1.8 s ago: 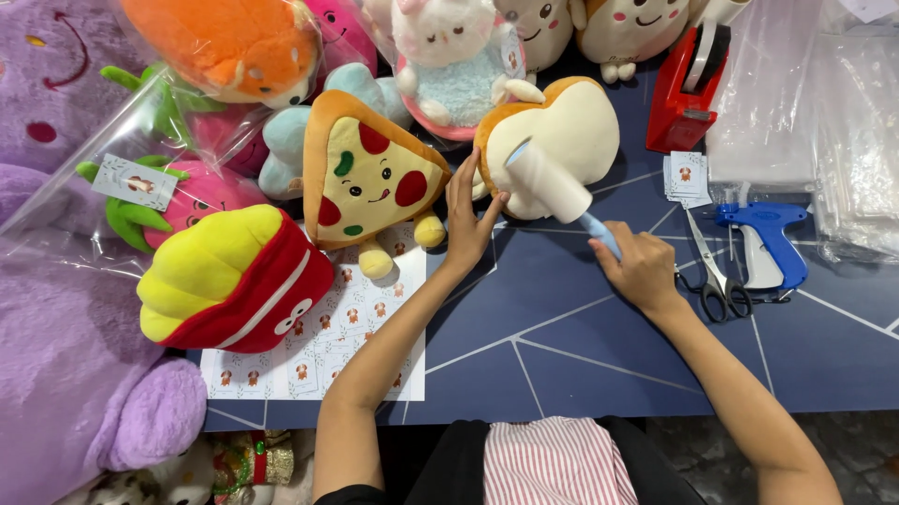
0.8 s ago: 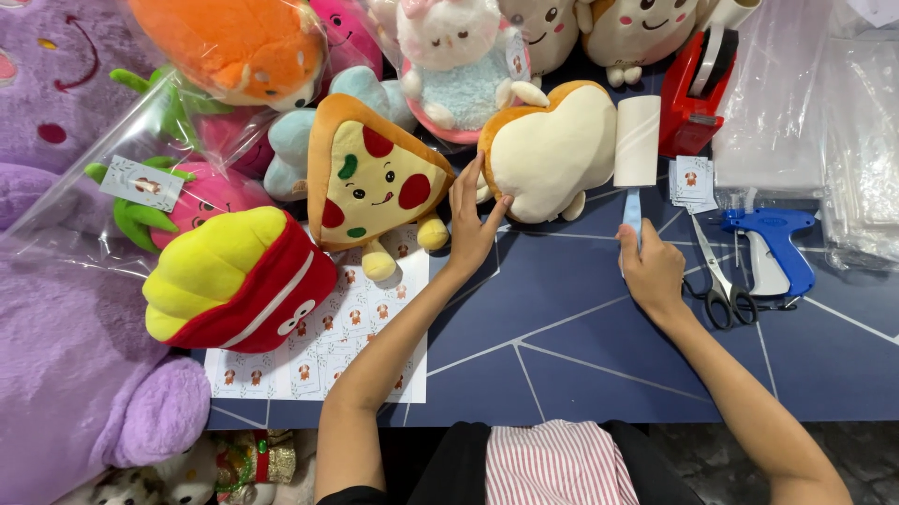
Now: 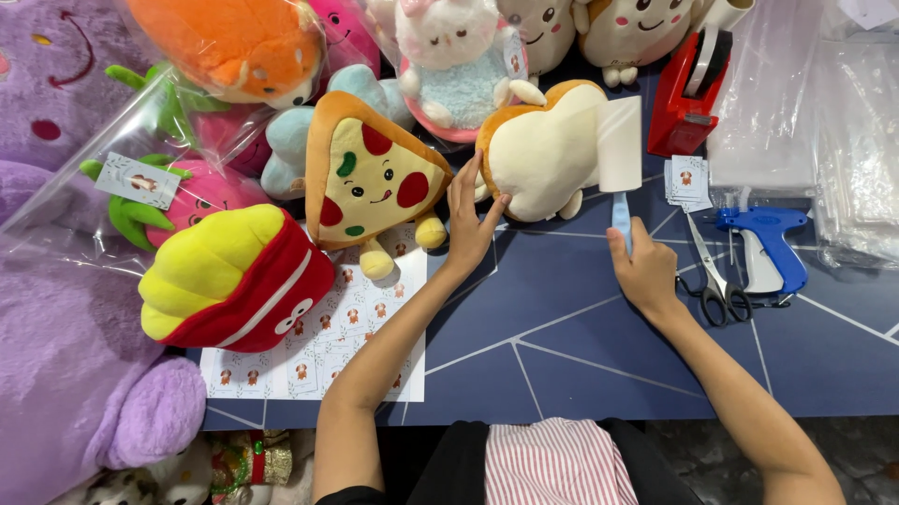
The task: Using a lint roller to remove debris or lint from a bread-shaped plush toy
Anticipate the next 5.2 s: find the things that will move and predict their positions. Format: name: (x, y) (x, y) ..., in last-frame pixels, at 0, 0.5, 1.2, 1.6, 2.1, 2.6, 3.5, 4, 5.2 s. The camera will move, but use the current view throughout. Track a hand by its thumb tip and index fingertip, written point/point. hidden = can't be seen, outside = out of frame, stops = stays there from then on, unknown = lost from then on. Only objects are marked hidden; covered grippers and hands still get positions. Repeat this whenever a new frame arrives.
white lint roller with blue handle: (620, 164) (624, 153) (621, 146) (577, 169) (592, 153) (604, 141) (535, 202) (567, 173) (618, 144)
right hand: (611, 232)/(624, 244) (628, 222)/(649, 212) (632, 214)/(645, 198) (619, 230)/(623, 206) (623, 224)/(633, 194) (623, 221)/(636, 192) (581, 252)/(588, 223) (597, 242)/(608, 224) (624, 226)/(625, 220)

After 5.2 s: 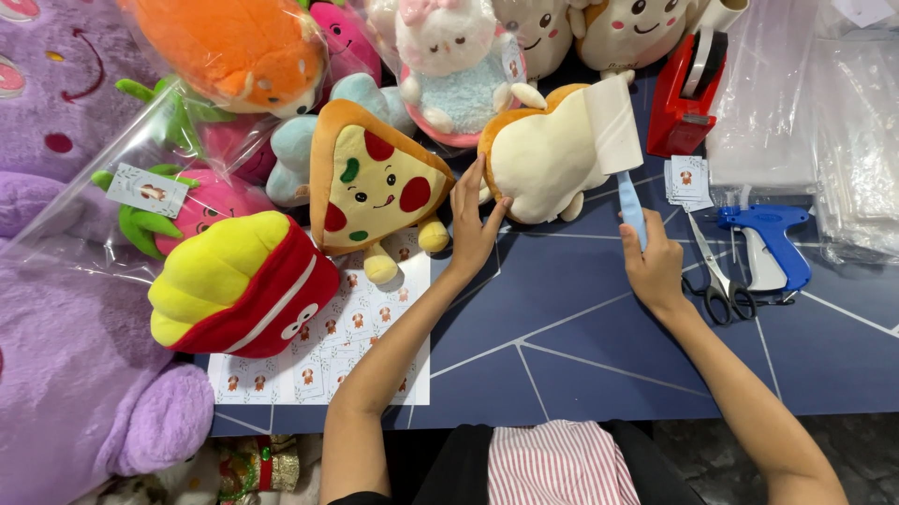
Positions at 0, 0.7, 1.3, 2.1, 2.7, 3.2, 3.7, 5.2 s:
white lint roller with blue handle: (618, 144) (620, 150) (568, 176) (605, 154) (571, 177) (553, 196) (610, 152) (613, 151)
right hand: (626, 226)/(627, 220) (616, 231)/(625, 228) (598, 242)/(606, 222) (619, 229)/(625, 221) (605, 238)/(618, 228) (590, 248)/(604, 237) (617, 230)/(629, 226) (618, 231)/(632, 236)

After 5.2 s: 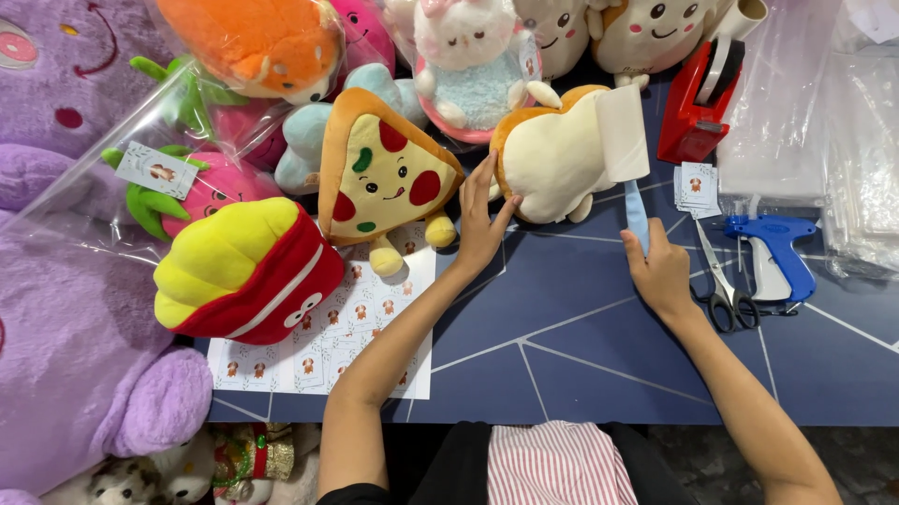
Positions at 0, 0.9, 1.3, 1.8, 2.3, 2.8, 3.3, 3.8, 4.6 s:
white lint roller with blue handle: (625, 154) (596, 171) (589, 174) (589, 176) (591, 173) (585, 178) (635, 150) (560, 199) (564, 195)
right hand: (626, 235)/(640, 241) (606, 246)/(623, 244) (608, 243)/(625, 241) (604, 246)/(621, 246) (610, 243)/(627, 243) (605, 248)/(622, 246) (631, 230)/(640, 241) (596, 255)/(614, 250) (598, 254)/(614, 247)

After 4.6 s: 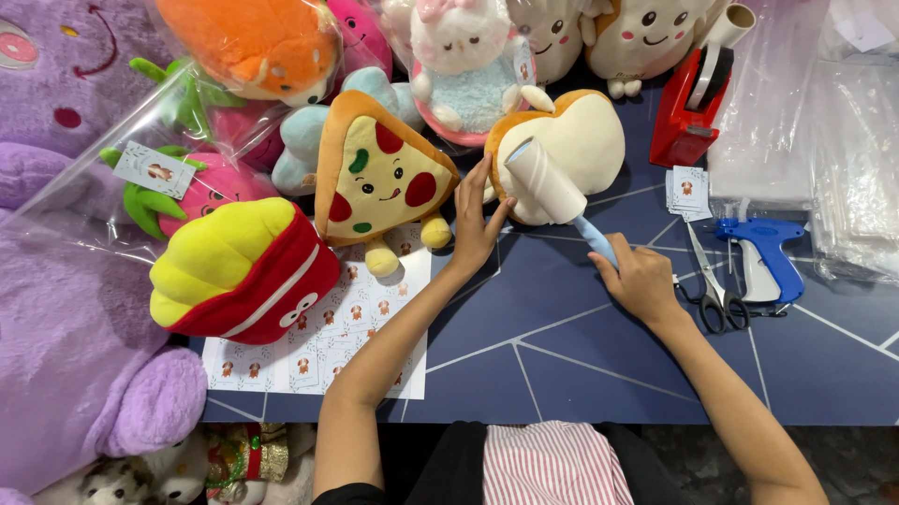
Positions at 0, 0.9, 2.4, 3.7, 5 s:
white lint roller with blue handle: (559, 196) (574, 183) (547, 206) (620, 158) (623, 161)
right hand: (592, 255)/(608, 249) (602, 246)/(618, 246) (588, 256)/(605, 255) (613, 239)/(627, 245) (604, 240)/(625, 242)

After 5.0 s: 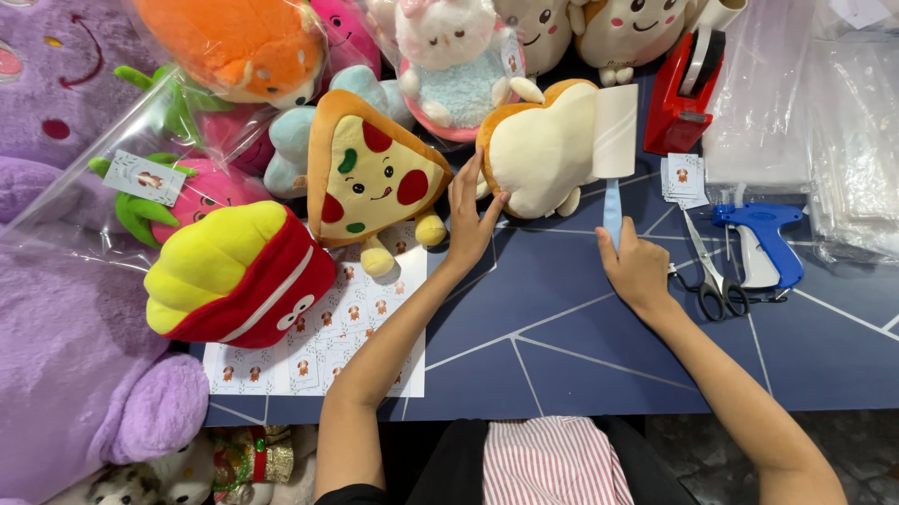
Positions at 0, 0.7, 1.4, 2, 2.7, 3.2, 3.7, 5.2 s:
white lint roller with blue handle: (614, 151) (596, 160) (599, 162) (572, 177) (590, 158) (585, 161) (588, 159) (576, 170)
left hand: (507, 191)/(477, 147) (508, 194)/(463, 148) (490, 195)/(473, 158) (493, 193)/(478, 154) (489, 193)/(489, 159) (488, 192)/(489, 159) (487, 191)/(488, 158) (497, 197)/(481, 156)
right hand: (598, 232)/(619, 234) (590, 239)/(614, 236) (602, 238)/(622, 241) (600, 241)/(619, 238) (611, 231)/(622, 206) (610, 235)/(619, 211) (613, 232)/(624, 209) (616, 240)/(624, 217)

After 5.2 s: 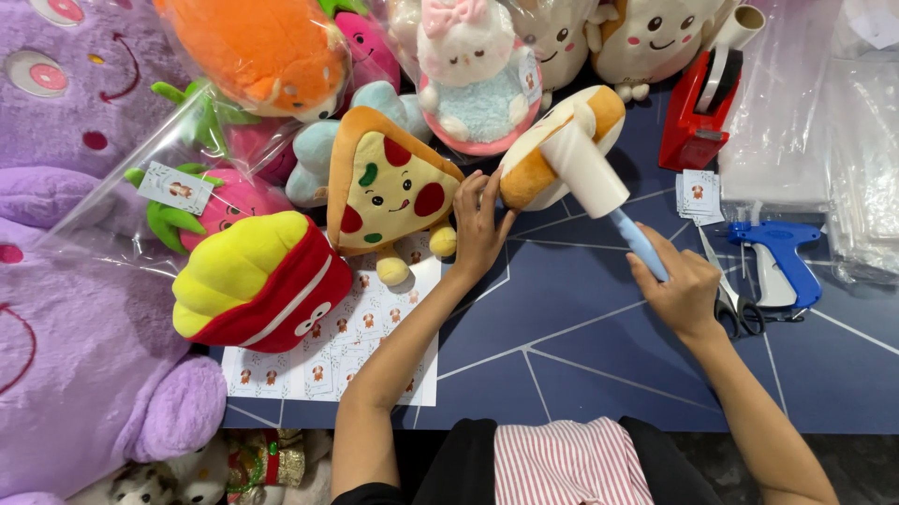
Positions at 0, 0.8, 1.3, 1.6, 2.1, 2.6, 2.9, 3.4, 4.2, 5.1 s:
white lint roller with blue handle: (594, 184) (605, 179) (589, 201) (605, 183) (605, 183) (592, 191) (578, 202) (571, 206) (607, 178) (618, 167)
left hand: (514, 208)/(499, 169) (521, 212)/(502, 177) (542, 208)/(511, 159) (532, 205)/(511, 157) (536, 206)/(519, 152) stops
right hand: (633, 253)/(641, 231) (638, 251)/(646, 235) (633, 260)/(640, 242) (640, 255)/(647, 238) (633, 256)/(643, 239) (627, 261)/(636, 243) (614, 267)/(622, 247) (606, 270)/(616, 250) (628, 255)/(638, 240) (636, 246)/(647, 231)

